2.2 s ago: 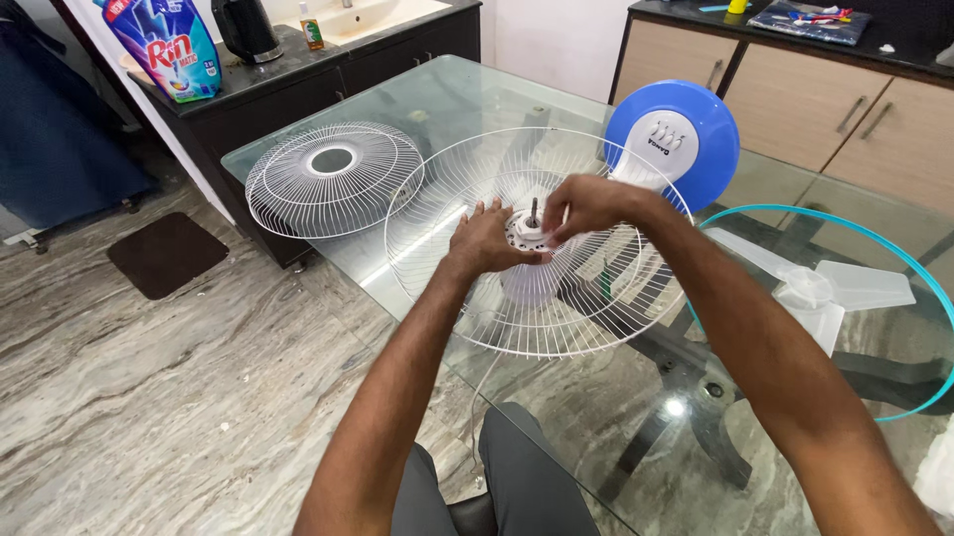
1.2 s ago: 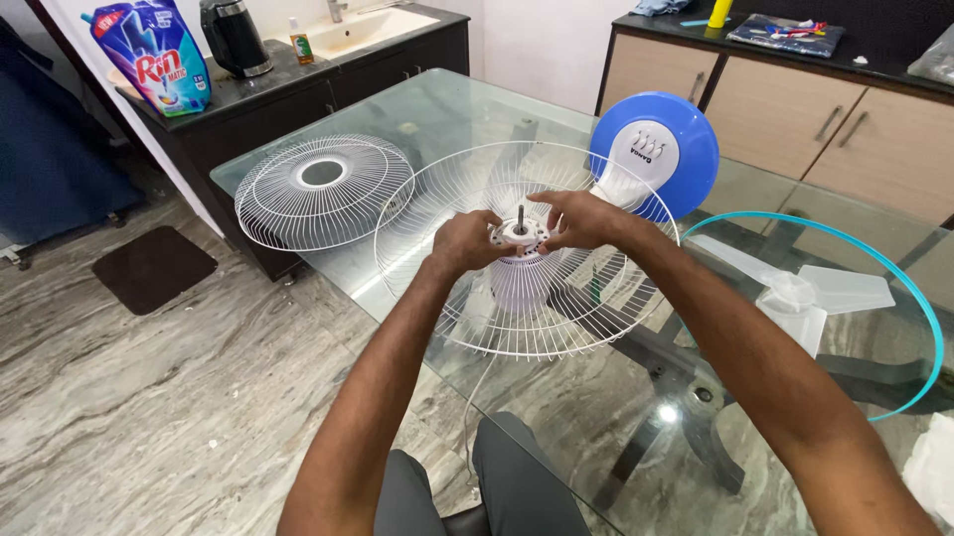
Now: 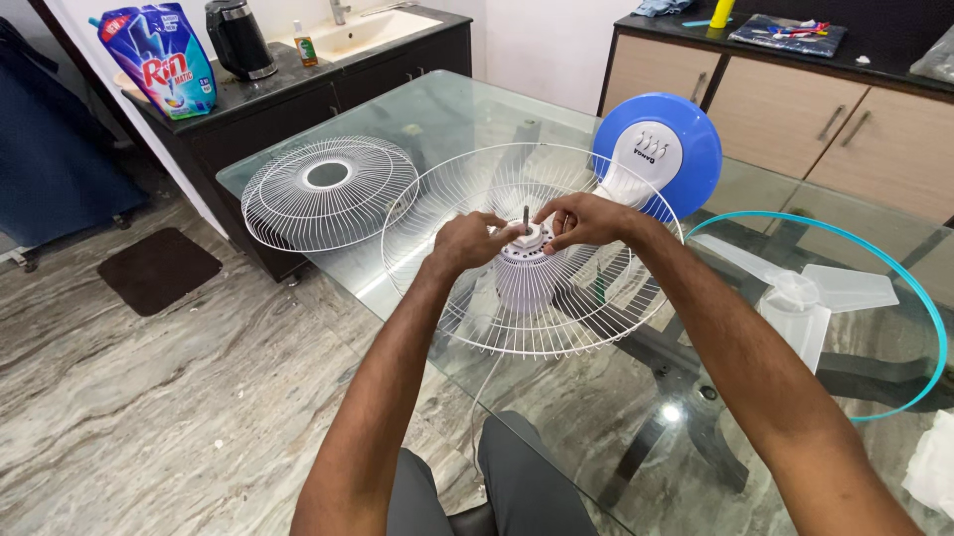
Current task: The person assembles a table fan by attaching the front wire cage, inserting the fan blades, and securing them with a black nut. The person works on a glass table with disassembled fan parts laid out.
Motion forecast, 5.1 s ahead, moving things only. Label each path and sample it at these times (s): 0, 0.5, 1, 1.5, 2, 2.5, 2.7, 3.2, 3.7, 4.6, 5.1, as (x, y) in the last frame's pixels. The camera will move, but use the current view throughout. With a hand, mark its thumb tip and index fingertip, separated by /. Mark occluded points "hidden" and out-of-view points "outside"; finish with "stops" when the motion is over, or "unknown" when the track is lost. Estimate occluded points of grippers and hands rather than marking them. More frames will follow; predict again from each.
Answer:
left hand: (521, 236)/(501, 232) (512, 248)/(500, 231) (534, 259)/(502, 230) (507, 244)/(502, 229) (506, 234)/(502, 233) (521, 254)/(501, 228) (510, 246)/(504, 227) (512, 248)/(503, 229) (525, 255)/(509, 233) (412, 219)/(391, 222) (402, 232)/(402, 235)
right hand: (548, 255)/(538, 226) (549, 254)/(550, 233) (550, 255)/(541, 226) (548, 256)/(546, 223) (547, 258)/(537, 226) (547, 256)/(551, 238) (548, 256)/(541, 220) (550, 258)/(547, 231) (548, 254)/(542, 231) (657, 219)/(649, 209) (653, 208)/(647, 207)

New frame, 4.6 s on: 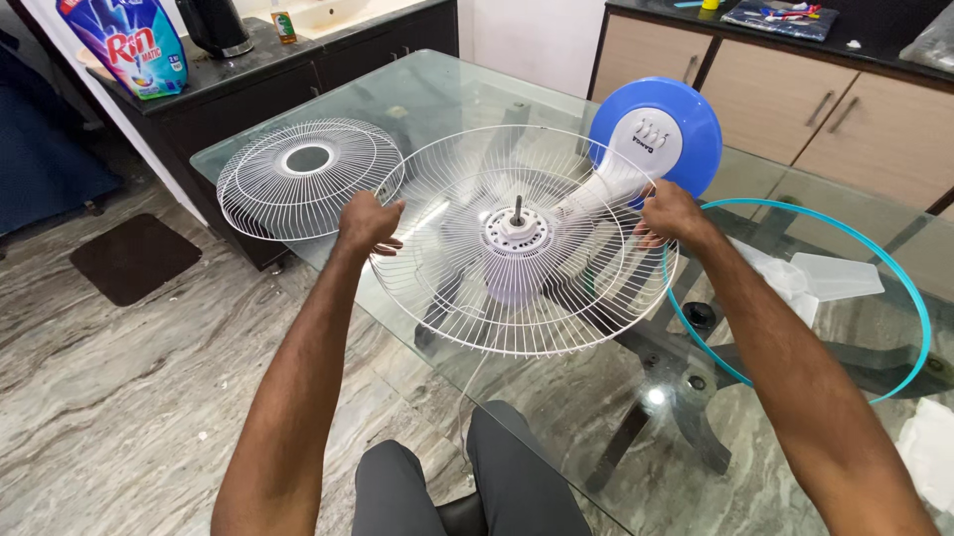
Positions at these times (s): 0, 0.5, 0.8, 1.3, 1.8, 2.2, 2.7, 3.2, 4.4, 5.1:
left hand: (399, 205)/(377, 208) (390, 220)/(390, 222) (380, 217)/(379, 212) (469, 224)/(454, 193) (511, 242)/(499, 213) (511, 247)/(498, 215) (497, 241)/(502, 211) (505, 227)/(487, 210) (489, 219)/(489, 215) (488, 233)/(492, 220)
right hand: (652, 205)/(643, 194) (648, 194)/(641, 192) (641, 199)/(641, 193) (542, 225)/(539, 192) (520, 234)/(516, 213) (523, 236)/(513, 213) (522, 242)/(526, 216) (524, 241)/(519, 211) (518, 242)/(532, 214) (526, 236)/(521, 201)

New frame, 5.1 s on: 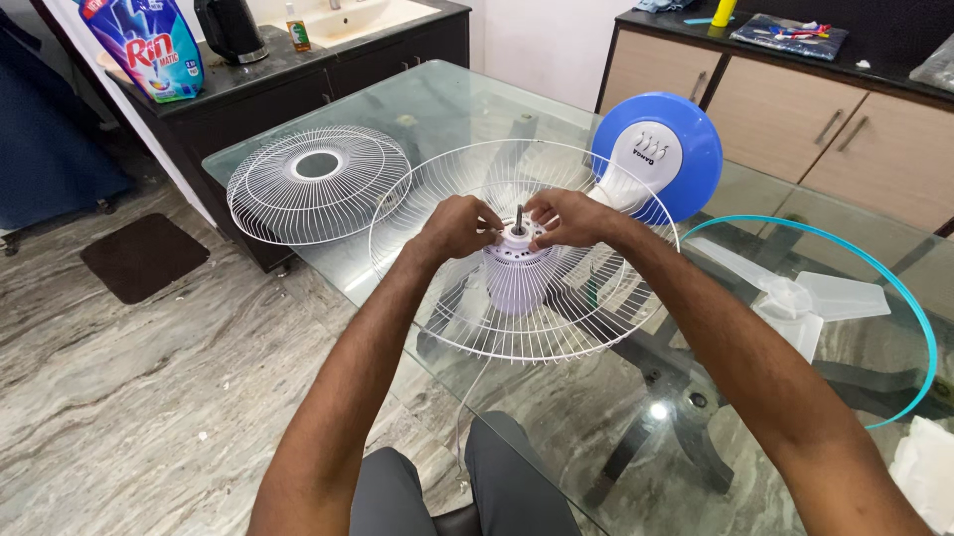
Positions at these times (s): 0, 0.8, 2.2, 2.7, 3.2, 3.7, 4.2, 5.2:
right hand: (531, 247)/(527, 212) (520, 251)/(551, 235) (530, 254)/(535, 229) (526, 250)/(550, 234) (536, 246)/(545, 241) (533, 246)/(510, 219) (533, 251)/(516, 221) (521, 253)/(546, 230)

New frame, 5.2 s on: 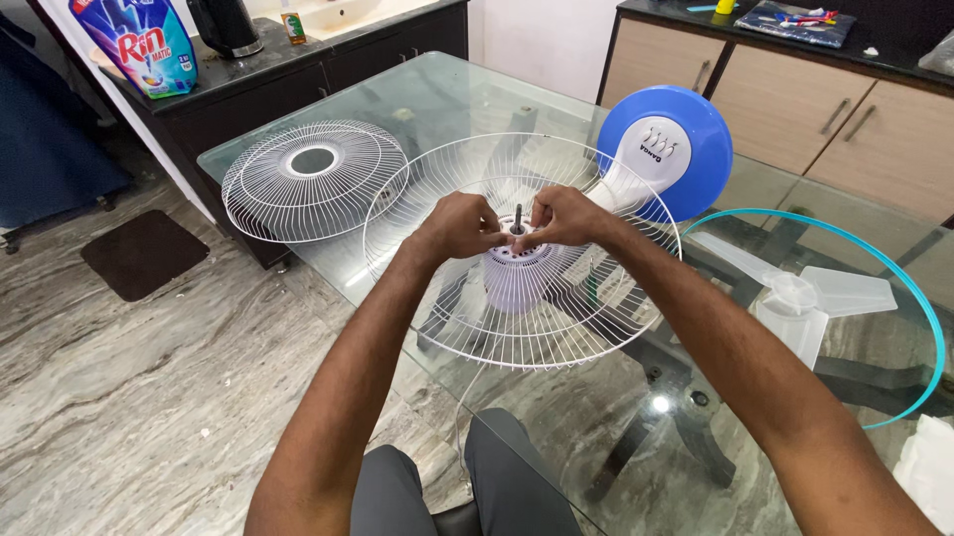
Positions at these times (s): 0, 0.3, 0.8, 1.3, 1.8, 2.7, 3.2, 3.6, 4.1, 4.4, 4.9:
left hand: (503, 244)/(491, 241) (508, 253)/(492, 237) (501, 247)/(489, 244) (496, 246)/(489, 242) (497, 240)/(494, 240) (492, 237)/(491, 238) (491, 240)/(489, 240) (513, 274)/(489, 248) (517, 272)/(486, 246) (519, 269)/(485, 243) (520, 280)/(486, 211)
right hand: (519, 253)/(545, 230) (528, 245)/(542, 228) (532, 242)/(543, 236) (537, 246)/(543, 242) (533, 247)/(536, 242) (533, 246)/(552, 226) (527, 252)/(518, 222) (526, 253)/(519, 226) (519, 251)/(524, 216) (517, 249)/(529, 217) (510, 251)/(500, 223)

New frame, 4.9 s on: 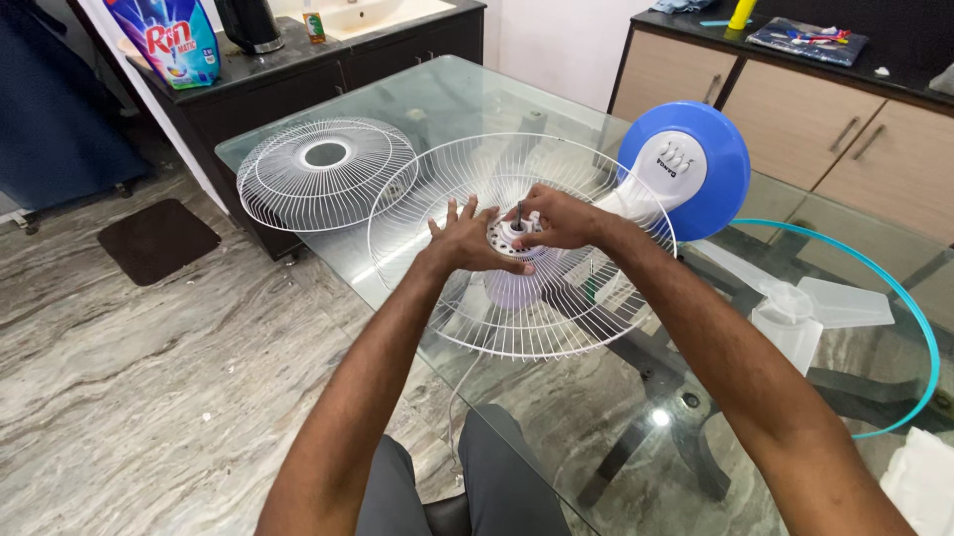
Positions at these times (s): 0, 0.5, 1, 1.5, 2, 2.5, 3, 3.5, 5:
right hand: (518, 249)/(510, 222) (524, 258)/(502, 223) (525, 259)/(501, 231) (521, 256)/(506, 224) (508, 254)/(514, 224) (507, 251)/(518, 223) (520, 251)/(519, 217) (511, 249)/(521, 222) (505, 236)/(531, 220)

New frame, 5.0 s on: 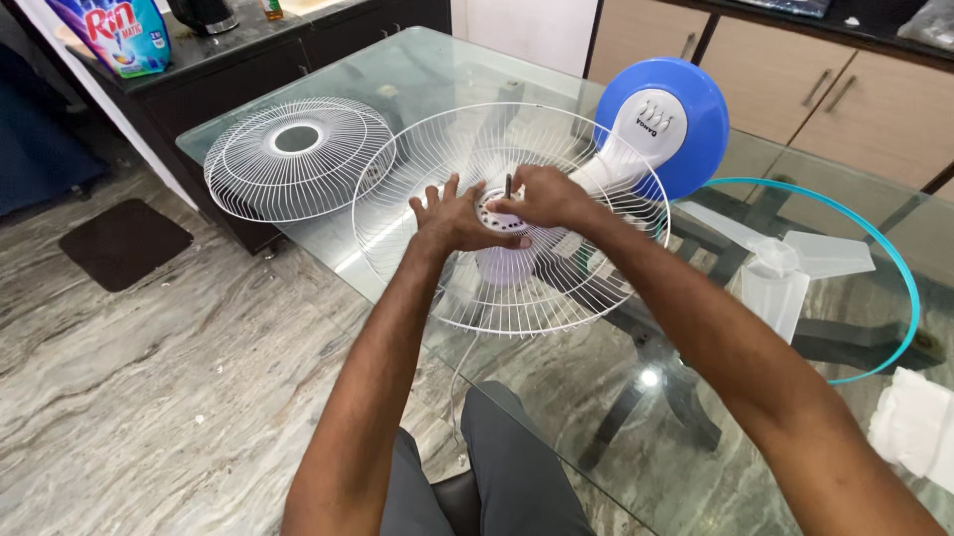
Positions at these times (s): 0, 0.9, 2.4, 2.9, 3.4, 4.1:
left hand: (523, 253)/(483, 188) (486, 216)/(485, 205) (485, 205)/(477, 200) (489, 204)/(478, 196) (486, 201)/(478, 200) (422, 210)/(388, 173)
right hand: (489, 210)/(514, 191) (524, 224)/(517, 197) (516, 229)/(527, 197) (510, 230)/(532, 203) (512, 228)/(537, 206) (577, 196)/(596, 163)

